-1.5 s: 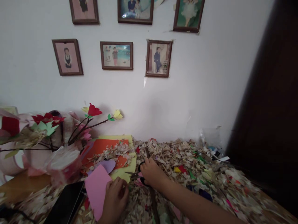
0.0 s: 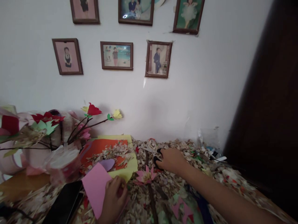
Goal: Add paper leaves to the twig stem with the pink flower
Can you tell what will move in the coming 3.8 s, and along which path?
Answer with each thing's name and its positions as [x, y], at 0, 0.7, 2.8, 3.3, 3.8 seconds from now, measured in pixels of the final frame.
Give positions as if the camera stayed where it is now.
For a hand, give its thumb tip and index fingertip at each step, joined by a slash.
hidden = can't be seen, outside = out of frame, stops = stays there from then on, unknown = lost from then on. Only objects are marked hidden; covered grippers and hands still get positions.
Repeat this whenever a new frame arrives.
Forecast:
black-handled scissors: [157, 156] [151, 169] hidden [151, 191] [143, 186]
large yellow paper sheet: [128, 168] [128, 169] [129, 171] [128, 173] [127, 175]
left hand: [127, 185]/[126, 188] [126, 186]/[126, 190] [132, 193]/[134, 197] [129, 200]/[130, 203] [130, 202]/[130, 209]
right hand: [158, 160]/[162, 157] [155, 176]/[156, 166] unknown

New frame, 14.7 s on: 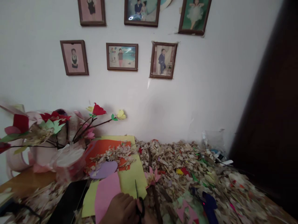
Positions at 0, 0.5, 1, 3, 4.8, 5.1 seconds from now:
black-handled scissors: [139, 201] [141, 207] [155, 193] hidden [190, 216] [190, 216]
small yellow paper piece: hidden hidden hidden outside [163, 223] [159, 217]
left hand: [134, 204]/[134, 213] [134, 202]/[134, 211] [133, 203]/[134, 210] [161, 222]/[156, 223] [159, 219]/[157, 219] unknown
right hand: [130, 197]/[128, 204] [130, 202]/[128, 204] [148, 204]/[149, 204] unknown

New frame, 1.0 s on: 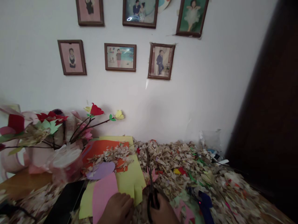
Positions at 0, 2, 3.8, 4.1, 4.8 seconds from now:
black-handled scissors: [152, 193] hidden [186, 215] stops
small yellow paper piece: hidden outside [159, 222] [156, 217] [148, 206]
blue glue gun: [204, 202] [204, 202] [204, 202] [204, 202] [199, 210]
left hand: [130, 203]/[131, 210] [157, 222]/[153, 223] [156, 219]/[154, 218] unknown

